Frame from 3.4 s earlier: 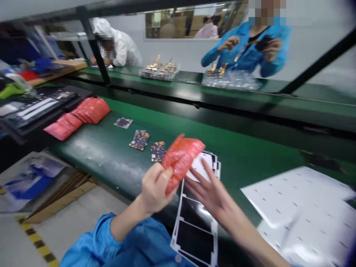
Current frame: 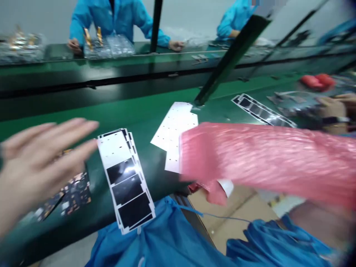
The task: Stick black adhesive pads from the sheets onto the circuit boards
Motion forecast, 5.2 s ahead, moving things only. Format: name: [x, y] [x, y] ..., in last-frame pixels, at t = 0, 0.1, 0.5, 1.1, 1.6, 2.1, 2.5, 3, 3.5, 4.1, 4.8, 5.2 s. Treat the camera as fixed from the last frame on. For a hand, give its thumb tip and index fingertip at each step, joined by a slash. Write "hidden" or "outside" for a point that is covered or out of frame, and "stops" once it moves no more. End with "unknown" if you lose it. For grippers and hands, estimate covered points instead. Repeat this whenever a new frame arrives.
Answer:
white sheet of black adhesive pads: [126, 180] [126, 180] [126, 180] [126, 180] [121, 174] [112, 169] [121, 164] [109, 158] stops
circuit board: hidden hidden [75, 196] [75, 196] [75, 196] [75, 196] [75, 196] [75, 196] [77, 196] [74, 185] [67, 191] [79, 185]
black adhesive pad: [121, 171] [121, 171] [121, 171] [121, 171] [124, 175] [118, 172] [130, 164] [119, 186] [131, 162] [90, 200] [107, 190] [105, 188]
black adhesive pad: [135, 211] [135, 211] [135, 211] [135, 211] [130, 204] [127, 195] [124, 202] [120, 213] stops

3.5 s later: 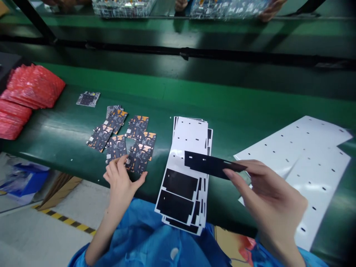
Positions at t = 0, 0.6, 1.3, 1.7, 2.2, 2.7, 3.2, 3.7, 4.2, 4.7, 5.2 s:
white sheet of black adhesive pads: [184, 169] [184, 169] [184, 169] [184, 169] [184, 169] [184, 169] [192, 154] [186, 155] stops
circuit board: [139, 158] [197, 180] [206, 193] [209, 188] [203, 183] [197, 101] [284, 100] stops
circuit board: [146, 142] [146, 142] [146, 142] [146, 142] [146, 142] [146, 142] [146, 142] [146, 142] [146, 142] [146, 142] [146, 154]
black adhesive pad: [214, 165] [187, 195] [198, 191] [199, 189] [204, 189] [197, 102] [284, 100] stops
black adhesive pad: [180, 183] [180, 183] [180, 183] [180, 183] [180, 183] [180, 183] [187, 164] [185, 169] [194, 167] [178, 178] [216, 167]
black adhesive pad: [175, 206] [175, 206] [175, 206] [175, 206] [175, 206] [175, 206] [181, 186] [184, 193] [181, 192] stops
left hand: [141, 169]/[126, 156] [182, 210]/[170, 153] [179, 220]/[173, 159] [178, 218]/[172, 160] [180, 207]/[190, 175] [180, 123]/[182, 103] [174, 177]/[171, 182] [185, 185]/[184, 189] [173, 182]/[176, 174] [162, 173]/[165, 159] [143, 164]/[137, 141]
right hand: [225, 173]/[231, 172] [208, 189]/[219, 195] [219, 195]/[236, 201] [221, 195]/[237, 201] [221, 191]/[237, 202] [183, 189]/[192, 150] [189, 172]/[200, 142] [187, 180]/[183, 182] [210, 179]/[202, 180] [198, 176]/[202, 181] [229, 171]/[237, 174]

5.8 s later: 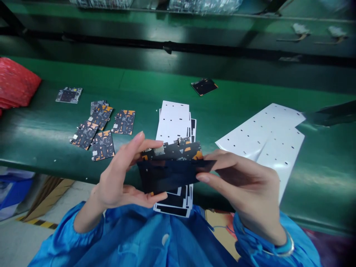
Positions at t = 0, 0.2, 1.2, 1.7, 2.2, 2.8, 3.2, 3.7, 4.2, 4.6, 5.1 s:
white sheet of black adhesive pads: [174, 132] [174, 132] [174, 132] [174, 132] [179, 136] [172, 135] [170, 134] [169, 142] stops
circuit board: [171, 157] [174, 158] [177, 160] [175, 120] [246, 87] stops
circuit board: [123, 122] [123, 122] [123, 122] [123, 122] [123, 122] [123, 122] [123, 122] [123, 122] [123, 122] [135, 133] [172, 158]
black adhesive pad: [175, 174] [179, 175] [180, 171] [176, 123] [246, 88] stops
black adhesive pad: [166, 180] [166, 180] [166, 180] [166, 180] [175, 164] [171, 162] [172, 163] [196, 154] [167, 165] [189, 148] [169, 179]
left hand: [164, 195]/[141, 131] [164, 195]/[141, 133] [162, 191]/[148, 138] [165, 136]/[171, 128] [154, 173]/[157, 172] [167, 175]/[167, 181] [167, 177]/[166, 184] [155, 184]/[149, 162] [158, 172]/[159, 152] [133, 145]/[137, 135] [156, 197]/[133, 137]
right hand: [194, 173]/[206, 176] [198, 174]/[212, 181] [200, 173]/[213, 179] [177, 170]/[184, 151] [171, 177]/[172, 145] [175, 178]/[170, 177] [176, 173]/[174, 179] [205, 166]/[203, 166] [183, 160]/[190, 164] [209, 156]/[210, 153] [196, 171]/[204, 173]

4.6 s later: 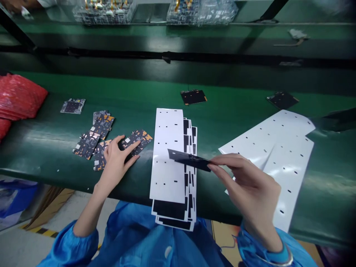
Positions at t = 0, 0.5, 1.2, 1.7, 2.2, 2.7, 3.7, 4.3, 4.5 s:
white sheet of black adhesive pads: [169, 153] [169, 153] [169, 153] [169, 153] [169, 153] [220, 149] [233, 143] stops
white sheet of black adhesive pads: hidden hidden hidden hidden [173, 211] [173, 211] [178, 180] [181, 189] [175, 181]
circuit board: [136, 142] hidden hidden hidden [184, 157] [193, 90] stops
black adhesive pad: [190, 159] [168, 199] [184, 196] [187, 194] [184, 159] [193, 91] stops
black adhesive pad: hidden hidden hidden hidden hidden [175, 125] [175, 130] [184, 147] [206, 141]
black adhesive pad: hidden hidden hidden hidden hidden [174, 142] [175, 147] [176, 155] [176, 159]
empty white backing sheet: [263, 139] [263, 139] [263, 139] [263, 139] [263, 139] [271, 142] [286, 145] stops
empty white backing sheet: [288, 169] [288, 169] [288, 169] [288, 169] [288, 169] [292, 167] [333, 187] stops
left hand: [135, 154]/[138, 143] [157, 213]/[131, 156] [162, 219]/[141, 156] [160, 212]/[141, 162] [159, 166]/[172, 159] [167, 180]/[177, 158] [167, 144]/[160, 130] [178, 165]/[183, 167] [164, 154]/[161, 145]
right hand: [210, 168]/[211, 166] [197, 186]/[204, 190] [205, 193]/[221, 200] [206, 191]/[221, 198] [190, 177]/[194, 163] [220, 183]/[215, 160] [182, 142]/[179, 129] [190, 163]/[186, 164] [227, 143]/[222, 148]

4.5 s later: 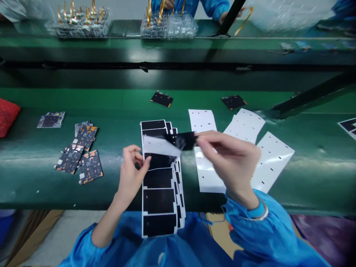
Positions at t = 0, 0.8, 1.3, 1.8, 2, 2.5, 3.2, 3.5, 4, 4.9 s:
white sheet of black adhesive pads: [159, 182] [153, 176] [153, 176] [153, 176] [153, 176] [153, 176] [153, 176] [153, 176] [155, 173] [158, 179]
circuit board: [86, 136] [86, 136] [98, 147] [145, 152] [139, 161] [140, 165] [158, 138] [174, 95] stops
black adhesive pad: [180, 141] [149, 156] [169, 149] [145, 170] [155, 170] [159, 171] [158, 139] [174, 96] stops
black adhesive pad: [160, 160] [151, 152] [151, 152] [151, 152] [151, 152] [151, 152] [151, 152] [151, 152] [157, 150] [161, 151]
left hand: [150, 158]/[145, 150] [121, 155]/[116, 142] [98, 156]/[88, 137] [155, 188]/[121, 139] [154, 195]/[114, 141] [155, 199]/[117, 144] [153, 153]/[157, 144] [144, 128]/[139, 120] [151, 165]/[151, 163] [161, 165]/[162, 165]
right hand: [196, 140]/[192, 145] [166, 159]/[165, 163] [185, 156]/[187, 155] [173, 165]/[181, 171] [178, 170]/[185, 174] [182, 170]/[193, 174] [170, 163]/[178, 154] [151, 181]/[148, 151] [158, 168]/[155, 157] [167, 157]/[164, 160]

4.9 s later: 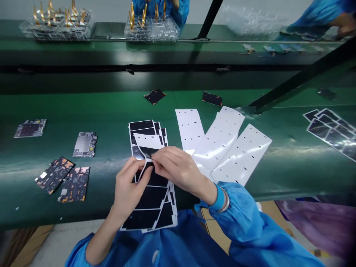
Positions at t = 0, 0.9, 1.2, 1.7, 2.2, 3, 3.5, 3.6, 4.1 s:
white sheet of black adhesive pads: [146, 182] [136, 178] [136, 178] [136, 178] [136, 178] [136, 178] [136, 178] [136, 178] [143, 165]
circuit board: [75, 184] [78, 180] [92, 187] [114, 170] [119, 172] [129, 170] [146, 165] [144, 126] [144, 103]
black adhesive pad: [149, 153] [148, 156] [152, 153] [131, 183] [148, 180] [149, 177] [147, 167] [145, 127] [144, 104]
left hand: [150, 167]/[151, 167] [99, 181]/[84, 170] [94, 197]/[95, 181] [147, 199]/[101, 145] [150, 207]/[101, 145] [150, 209]/[106, 146] [145, 178]/[150, 169] [147, 144]/[147, 130] [139, 174]/[137, 176]
right hand: [155, 159]/[153, 162] [161, 153]/[163, 156] [164, 151]/[169, 153] [152, 174]/[160, 179] [165, 176]/[174, 175] [168, 176]/[180, 178] [168, 163]/[176, 164] [154, 171]/[160, 156] [149, 176]/[147, 143]

